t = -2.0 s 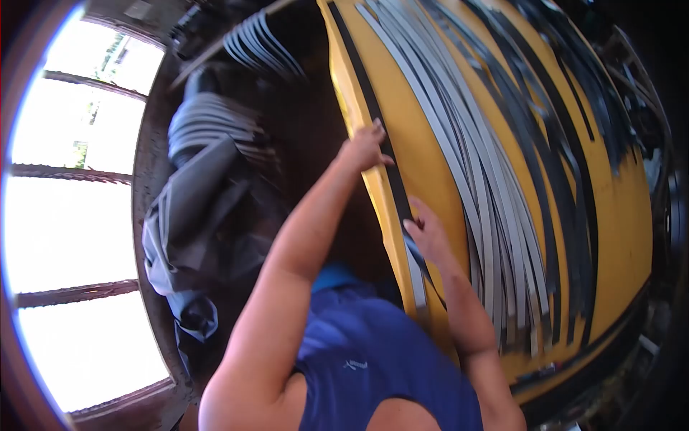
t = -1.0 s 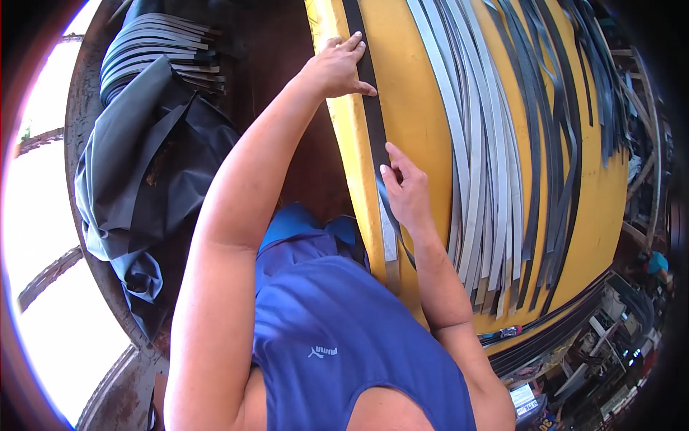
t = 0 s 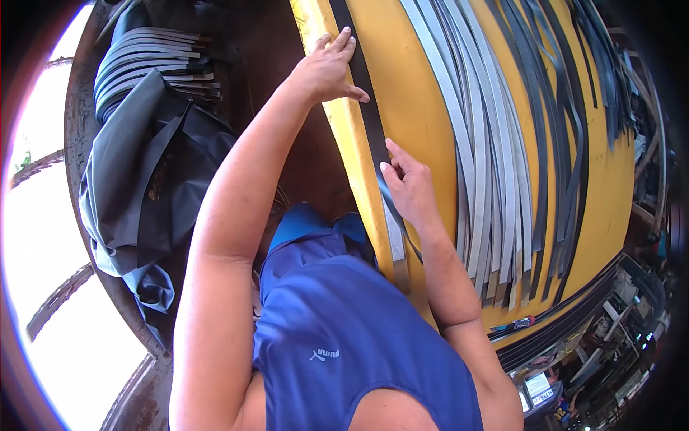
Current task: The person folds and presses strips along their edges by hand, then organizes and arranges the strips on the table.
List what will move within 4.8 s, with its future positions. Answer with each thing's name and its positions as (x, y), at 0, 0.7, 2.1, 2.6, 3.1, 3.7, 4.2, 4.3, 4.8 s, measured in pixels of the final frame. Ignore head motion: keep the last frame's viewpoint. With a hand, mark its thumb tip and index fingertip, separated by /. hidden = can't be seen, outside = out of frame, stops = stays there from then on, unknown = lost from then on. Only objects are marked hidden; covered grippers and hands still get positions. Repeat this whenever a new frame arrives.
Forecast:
long black strip: (361, 71) (360, 72) (369, 92) (369, 95) (367, 88) (368, 84) (377, 110) (375, 109) (379, 115)
left hand: (364, 100)/(351, 38) (364, 101)/(351, 39) (379, 136)/(363, 84) unknown
right hand: (386, 166)/(389, 144) (384, 165)/(389, 140) (391, 208)/(395, 183) (391, 207)/(395, 181) (390, 205)/(395, 181) (393, 206)/(399, 180) (400, 268)/(409, 236) stops

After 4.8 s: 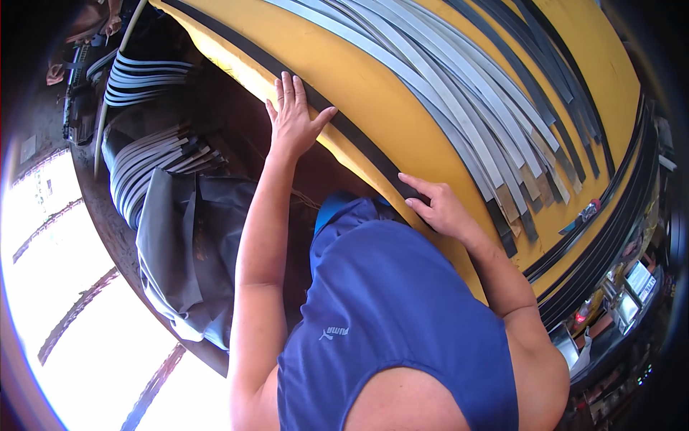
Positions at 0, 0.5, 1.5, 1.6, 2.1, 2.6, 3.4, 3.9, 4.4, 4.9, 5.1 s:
long black strip: (310, 95) (315, 96) (317, 98) (305, 90) (307, 97) (327, 111) (322, 105) (323, 107) (328, 111) (335, 120) (338, 123)
left hand: (335, 109)/(292, 77) (334, 110)/(294, 77) (338, 113)/(307, 78) (357, 135)/(347, 96) (354, 158)/(365, 126) (384, 180)/(389, 176) (382, 179)/(389, 174) (383, 179)/(387, 175) (386, 183)/(391, 178) (393, 192)/(398, 188) (395, 192)/(400, 190)
right hand: (411, 202)/(402, 176) (412, 202)/(402, 176) (410, 201)/(402, 176) (409, 202)/(402, 176) (407, 206)/(402, 180) (421, 214)/(424, 182) (399, 187)/(403, 187) (414, 194)/(419, 193) (414, 195)/(418, 192) (424, 222)/(433, 205) (433, 230)/(436, 212)

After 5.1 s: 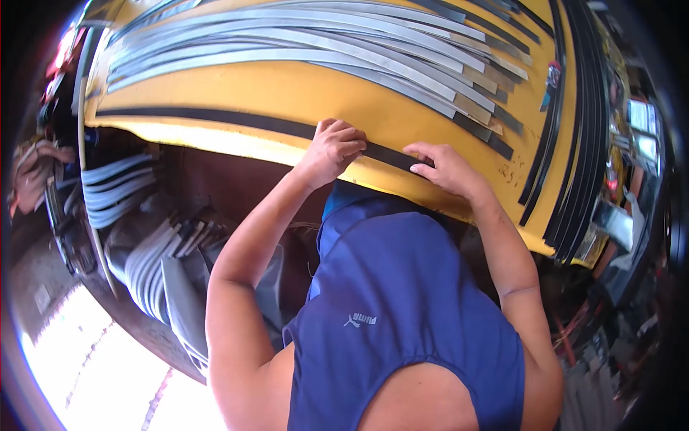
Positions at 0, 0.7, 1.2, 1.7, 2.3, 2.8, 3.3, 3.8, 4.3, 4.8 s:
long black strip: (278, 125) (292, 131) (299, 131) (308, 130) (318, 131) (329, 131) (331, 134) (318, 137) (283, 134) (261, 128)
left hand: (361, 155)/(363, 149) (369, 156)/(371, 152) (385, 162)/(387, 159) (391, 163)/(391, 157) (404, 169)/(406, 164) (406, 168)/(409, 163) (419, 173)/(421, 169) (418, 174)/(420, 172) (428, 199)/(431, 175) (365, 172)/(341, 130)
right hand: (415, 169)/(409, 152) (421, 165)/(413, 153) (421, 162)/(414, 153) (421, 164)/(419, 157) (433, 171)/(434, 158) (440, 171)/(438, 164) (437, 170)/(440, 157) (470, 200)/(473, 185) (429, 208)/(432, 174) (432, 195)/(437, 171)

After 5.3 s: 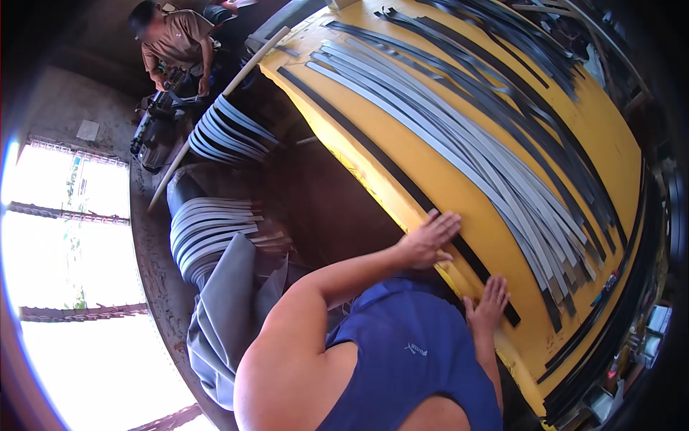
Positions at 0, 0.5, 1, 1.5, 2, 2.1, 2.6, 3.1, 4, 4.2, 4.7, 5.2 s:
long black strip: (401, 178) (388, 164) (349, 127) (347, 125) (345, 123) (352, 133) (423, 202) (400, 179) (360, 143) (371, 152) (455, 236) (482, 276)
left hand: (451, 260)/(457, 225) (438, 230)/(434, 192) (324, 86)/(304, 77) unknown
right hand: (466, 299)/(494, 277) (440, 258)/(464, 230) (460, 237)/(490, 229) unknown

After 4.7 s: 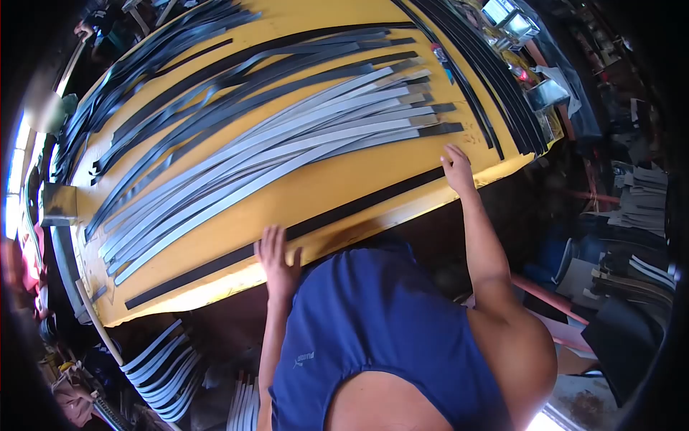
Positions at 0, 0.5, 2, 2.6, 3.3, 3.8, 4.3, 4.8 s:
long black strip: (328, 217) (365, 203) (339, 193) (431, 151) (454, 141) (458, 126) (508, 40) (497, 50)
left hand: (295, 248)/(279, 228) (374, 209)/(371, 193) (276, 245)/(267, 232) (378, 175)/(385, 156) (459, 128)/(475, 109) (494, 63)/(503, 57) outside (284, 236)/(270, 249)
right hand: (440, 157)/(445, 147) (441, 180)/(438, 168) (508, 141)/(508, 120) (560, 126)/(562, 113) (571, 134)/(573, 127) (555, 205)/(560, 198) (558, 158)/(564, 155) (537, 113)/(541, 110)

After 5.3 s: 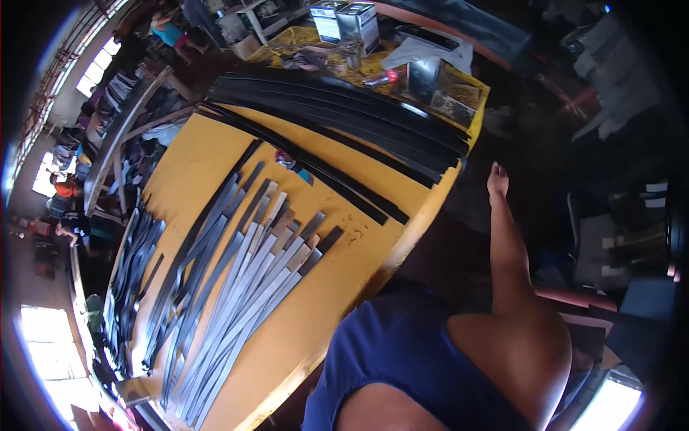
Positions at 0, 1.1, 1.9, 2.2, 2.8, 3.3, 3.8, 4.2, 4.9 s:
long light grey strip: hidden hidden (201, 347) (201, 347) (201, 347) (188, 369) (192, 367) (197, 353) (187, 340)
left hand: (307, 380)/(306, 385) (390, 363)/(389, 366) (380, 403)/(380, 402) (371, 401)/(374, 398) (284, 410)/(290, 408) (202, 375)/(212, 368) (202, 364)/(207, 366) (202, 361)/(206, 364) (215, 362)/(201, 360)
right hand: (494, 161)/(498, 162) (471, 130)/(469, 132) (304, 314)/(294, 309) (243, 314)/(232, 303) (227, 315)/(219, 313) (207, 343)/(202, 342) (210, 341)/(206, 338) (210, 323)/(207, 319) (189, 347)/(181, 341)

